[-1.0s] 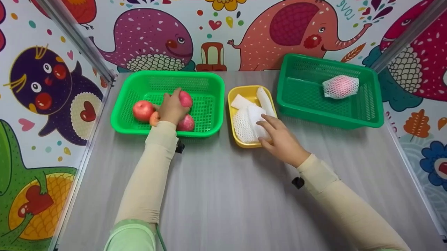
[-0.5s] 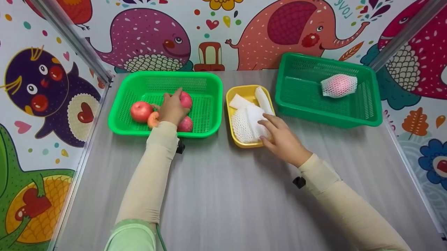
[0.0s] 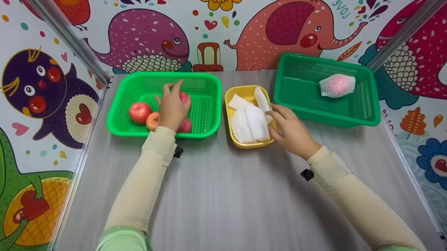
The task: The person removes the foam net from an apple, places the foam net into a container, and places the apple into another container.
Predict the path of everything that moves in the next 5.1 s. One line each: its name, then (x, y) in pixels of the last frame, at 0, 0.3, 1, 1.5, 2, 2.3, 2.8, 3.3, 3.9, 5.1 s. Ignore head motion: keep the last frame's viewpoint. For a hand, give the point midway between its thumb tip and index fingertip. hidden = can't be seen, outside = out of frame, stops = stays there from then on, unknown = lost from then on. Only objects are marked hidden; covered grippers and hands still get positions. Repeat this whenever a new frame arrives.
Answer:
red apple: (338, 85) (338, 85) (337, 84) (338, 85) (336, 90) (335, 93) (334, 96) (333, 90) (313, 96) (254, 153)
white foam net: (337, 86) (337, 86) (337, 84) (337, 85) (334, 90) (333, 93) (332, 96) (332, 91) (312, 96) (257, 152)
left hand: (186, 91) (203, 92) (230, 138) (230, 151) (229, 151) (228, 150) (233, 136) (254, 109) (246, 118) (252, 158)
right hand: (266, 124) (287, 105) (335, 89) (338, 90) (341, 91) (338, 94) (335, 95) (333, 88) (319, 90) (259, 149)

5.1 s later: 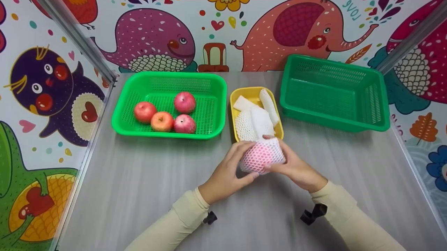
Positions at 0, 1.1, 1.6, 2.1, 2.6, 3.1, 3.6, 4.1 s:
red apple: (259, 157) (254, 171) (253, 170) (246, 170) (245, 172) (246, 172) (247, 173) (244, 159)
white foam net: (262, 156) (256, 171) (256, 170) (257, 172) (274, 151) (271, 96) (253, 105) (250, 104)
left hand: (257, 162) (238, 164) (241, 174) (245, 172) (247, 173) (248, 174) (249, 174) (245, 160)
right hand: (264, 153) (255, 169) (258, 169) (262, 173) (279, 148) (276, 104) (253, 112) (252, 114)

